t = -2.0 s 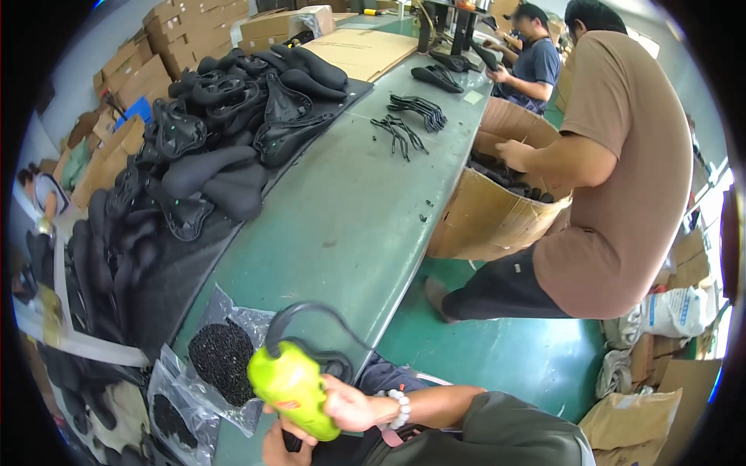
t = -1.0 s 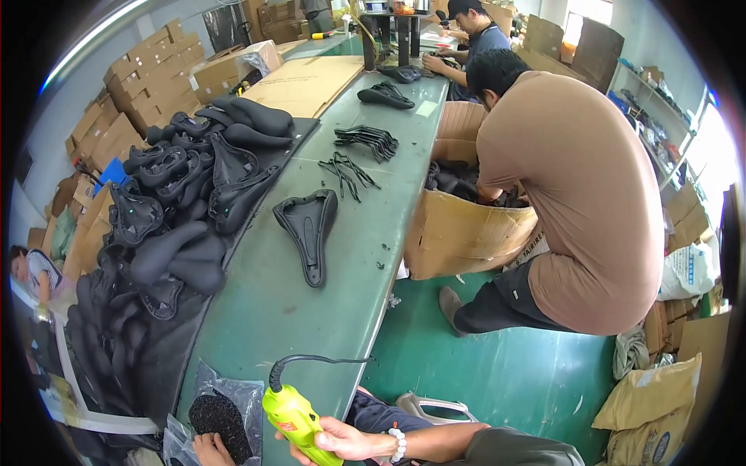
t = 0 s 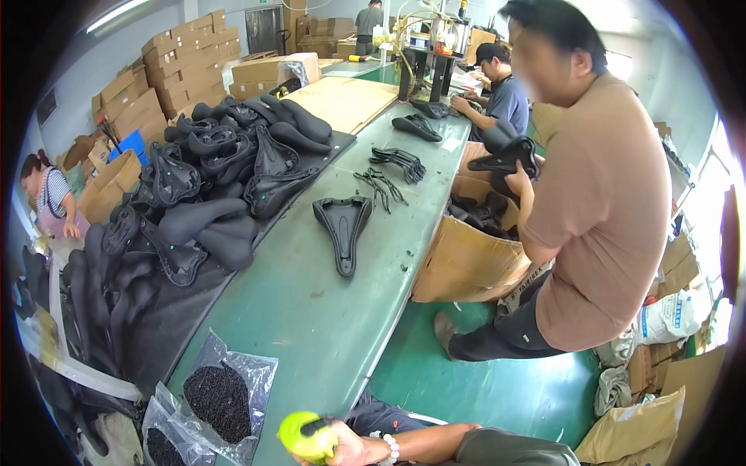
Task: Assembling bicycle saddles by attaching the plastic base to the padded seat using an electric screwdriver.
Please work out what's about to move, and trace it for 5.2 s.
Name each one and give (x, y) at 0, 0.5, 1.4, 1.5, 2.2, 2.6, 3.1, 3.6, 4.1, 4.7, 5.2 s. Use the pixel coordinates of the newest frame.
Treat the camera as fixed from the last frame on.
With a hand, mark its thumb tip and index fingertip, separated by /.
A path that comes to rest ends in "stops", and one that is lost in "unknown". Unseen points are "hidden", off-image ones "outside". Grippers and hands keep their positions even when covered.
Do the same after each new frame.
lime green electric screwdriver: (308, 437) (329, 412) (342, 419) (344, 416) (330, 428) (329, 425) (332, 406) (358, 349) (360, 347) stops
black padded saddle with green dot: (507, 160) (507, 160) (507, 160) (507, 160) (507, 160) (507, 160) (507, 160) (507, 160) (298, 216) (307, 171) (307, 171)
black padded seat with green dot: (196, 218) (196, 218) (196, 218) (196, 218) (196, 218) (196, 218) (196, 218) (196, 218) (196, 218) (205, 216) (171, 378)
smooth black padded seat: (228, 241) (228, 241) (228, 241) (228, 241) (228, 241) (228, 241) (228, 241) (228, 241) (228, 241) (228, 241) (229, 293)
right hand: (319, 459)/(290, 441) (351, 426)/(294, 417) (378, 426)/(306, 428) (379, 425)/(307, 428) (356, 432)/(299, 431) (355, 432)/(301, 432) (356, 407)/(303, 417) (377, 332)/(339, 360) (379, 331)/(339, 359) (383, 332)/(343, 359) (383, 325)/(345, 352)

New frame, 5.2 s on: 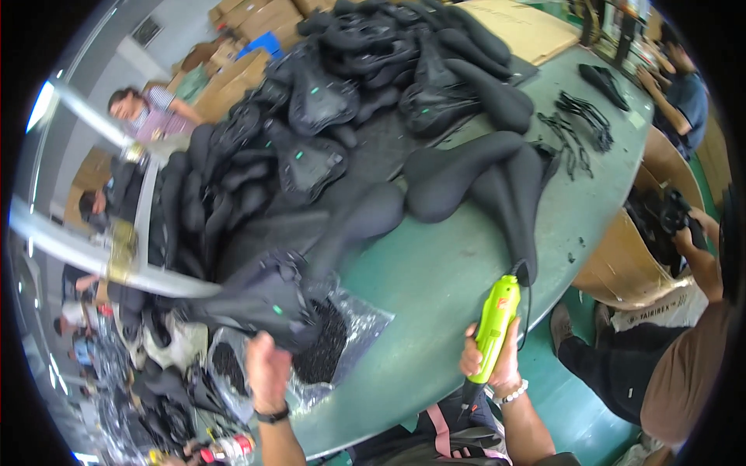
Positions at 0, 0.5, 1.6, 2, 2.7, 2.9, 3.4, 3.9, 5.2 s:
lime green electric screwdriver: (494, 329) (487, 337) (463, 351) (407, 355) (446, 329) (461, 432) (363, 452) outside outside
black padded seat with green dot: (259, 305) (392, 384) (392, 384) (395, 383) (402, 377) (418, 356) (410, 355) (410, 360) (376, 390)
smooth black padded seat: (359, 221) (353, 239) stops
black plastic saddle base: hidden hidden (315, 376) (380, 393) (389, 387) (404, 369) (401, 365) (402, 368) (379, 393)
left hand: (267, 335)/(269, 314) (394, 430)/(404, 417) (306, 415)/(281, 395) (367, 425)/(351, 399) (355, 427)/(342, 414) (378, 415)/(370, 399) (382, 414)/(378, 397) (381, 417)/(377, 396) (375, 409)/(369, 405)
right hand: (524, 317)/(472, 332) (519, 318)/(470, 333) (475, 348)/(447, 349) (408, 385)/(428, 345) (432, 365)/(450, 336) outside/(425, 387) outside/(336, 423) (327, 461)/(313, 445) outside/(392, 455)

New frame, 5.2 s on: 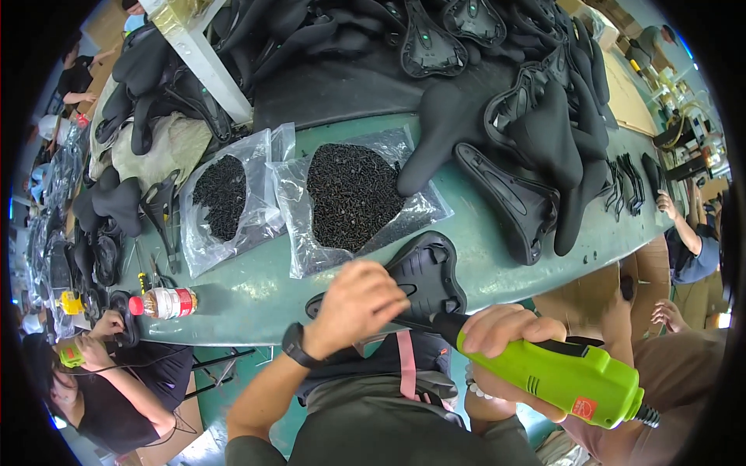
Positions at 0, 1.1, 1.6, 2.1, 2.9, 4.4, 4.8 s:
lime green electric screwdriver: (554, 373) (549, 307) (528, 281) (541, 312) (559, 260) (552, 284) (524, 257)
black padded seat with green dot: (414, 280) (410, 279) (412, 274) (412, 289) (412, 301) stops
black plastic saddle base: (416, 284) (413, 280) (416, 276) (417, 291) (413, 305) stops
left hand: (401, 301)/(398, 295) (432, 309)/(427, 299) (432, 307)/(426, 299) (436, 306)/(429, 297) (330, 195)/(325, 190) (426, 270)/(426, 239) (331, 192)/(326, 188)
right hand: (550, 432)/(536, 324) (528, 338)/(518, 266) (529, 337)/(482, 247) (552, 367)/(493, 259) (573, 315)/(524, 206) (564, 349)/(509, 233) (542, 318)/(476, 201)

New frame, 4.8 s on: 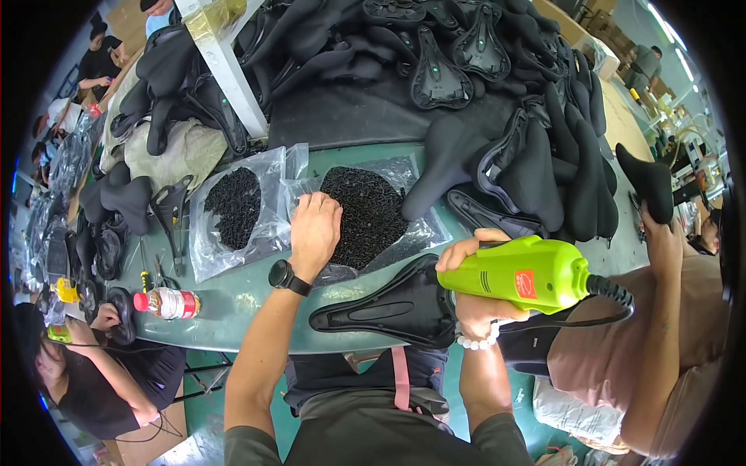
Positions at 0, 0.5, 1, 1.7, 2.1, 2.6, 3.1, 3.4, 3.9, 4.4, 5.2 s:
lime green electric screwdriver: (515, 275) (496, 281) (474, 303) (567, 343) (546, 345) (530, 361) (507, 365) (544, 359) (545, 358) (525, 345) (493, 297)
black padded seat with green dot: (399, 306) (399, 296) (404, 298) (438, 302) (438, 302) (438, 302) (437, 294) (430, 290) (415, 294) (407, 300) (383, 308)
black plastic saddle base: (399, 309) (402, 299) (406, 299) (437, 304) (437, 304) (437, 304) (439, 297) (433, 291) (416, 295) (406, 301) (384, 310)
left hand: (341, 212)/(336, 208) (419, 317)/(417, 310) (410, 308)/(413, 297) (341, 214)/(335, 195) (334, 214)/(327, 209) (372, 248)/(366, 245) (426, 317)/(424, 308) (431, 321)/(431, 312) (428, 341)/(431, 322) (420, 353)/(425, 325) (341, 214)/(337, 207)
right hand: (530, 327)/(474, 226) (471, 305)/(454, 245) (440, 320)/(445, 258) (535, 372)/(538, 286) (551, 389)/(513, 301) (516, 366)/(498, 311) (478, 375)/(481, 325) (513, 354)/(487, 307) (544, 419)/(510, 313) (533, 390)/(473, 309) (490, 334)/(471, 255)

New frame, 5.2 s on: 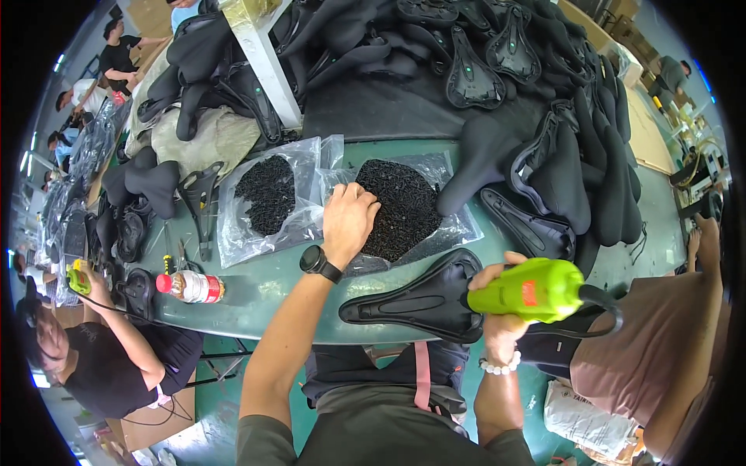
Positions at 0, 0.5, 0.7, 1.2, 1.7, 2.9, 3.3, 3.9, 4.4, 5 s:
lime green electric screwdriver: (527, 291) (549, 312) (541, 322) (512, 305) (478, 305) (484, 319) (455, 336) (541, 343) (518, 298) (524, 300)
black padded seat with green dot: (429, 299) (429, 299) (429, 299) (429, 299) (429, 299) (434, 294) (441, 286) (540, 156) (584, 136) (584, 136)
black plastic saddle base: (429, 302) (429, 302) (429, 302) (429, 302) (429, 302) (435, 296) (441, 288) (538, 152) (584, 136) (584, 136)
left hand: (375, 205)/(372, 198) (380, 230)/(376, 229) (418, 296)/(416, 287) (390, 229)/(377, 204) (395, 261)/(392, 256) (406, 330)/(413, 301) (400, 323)/(412, 300) (531, 205)/(526, 164) (373, 361)/(371, 360) (385, 353)/(382, 350)
right hand: (524, 327)/(505, 250) (553, 374)/(516, 258) (549, 395)/(505, 267) (527, 368)/(471, 252) (457, 328)/(433, 263) (479, 353)/(442, 291) (416, 343)/(415, 305) (573, 359)/(496, 338) (544, 295)/(494, 295) (550, 297)/(501, 304)

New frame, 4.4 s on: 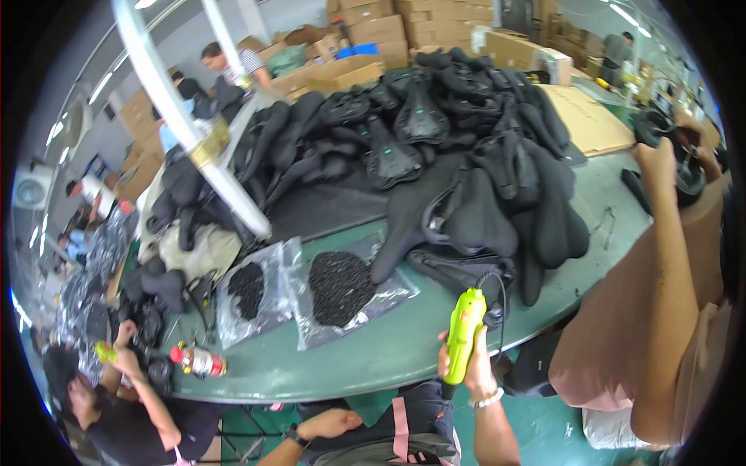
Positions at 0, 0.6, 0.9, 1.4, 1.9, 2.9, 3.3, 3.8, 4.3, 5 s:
lime green electric screwdriver: (464, 336) (479, 336) (487, 349) (475, 338) (447, 330) (442, 371) (447, 360) (474, 334) (475, 344) (471, 334)
black padded seat with green dot: (390, 157) (390, 157) (390, 157) (390, 157) (390, 157) (390, 157) (390, 157) (390, 157) (383, 162) (344, 368)
left hand: (360, 420)/(361, 420) (390, 420)/(389, 419) (397, 419)/(396, 418) (398, 398)/(397, 394) (342, 338)/(339, 332) (389, 370)/(389, 359) (388, 373)/(394, 359) (372, 213)/(354, 206) (359, 179)/(351, 179) (365, 407)/(368, 399)
right hand: (490, 325)/(440, 339) (505, 325)/(455, 346) (515, 338)/(465, 356) (501, 323)/(457, 345) (466, 331)/(423, 329) (424, 399)/(404, 338) (420, 383)/(409, 333) (507, 328)/(453, 336) (502, 338)/(450, 349) (503, 322)/(455, 336)

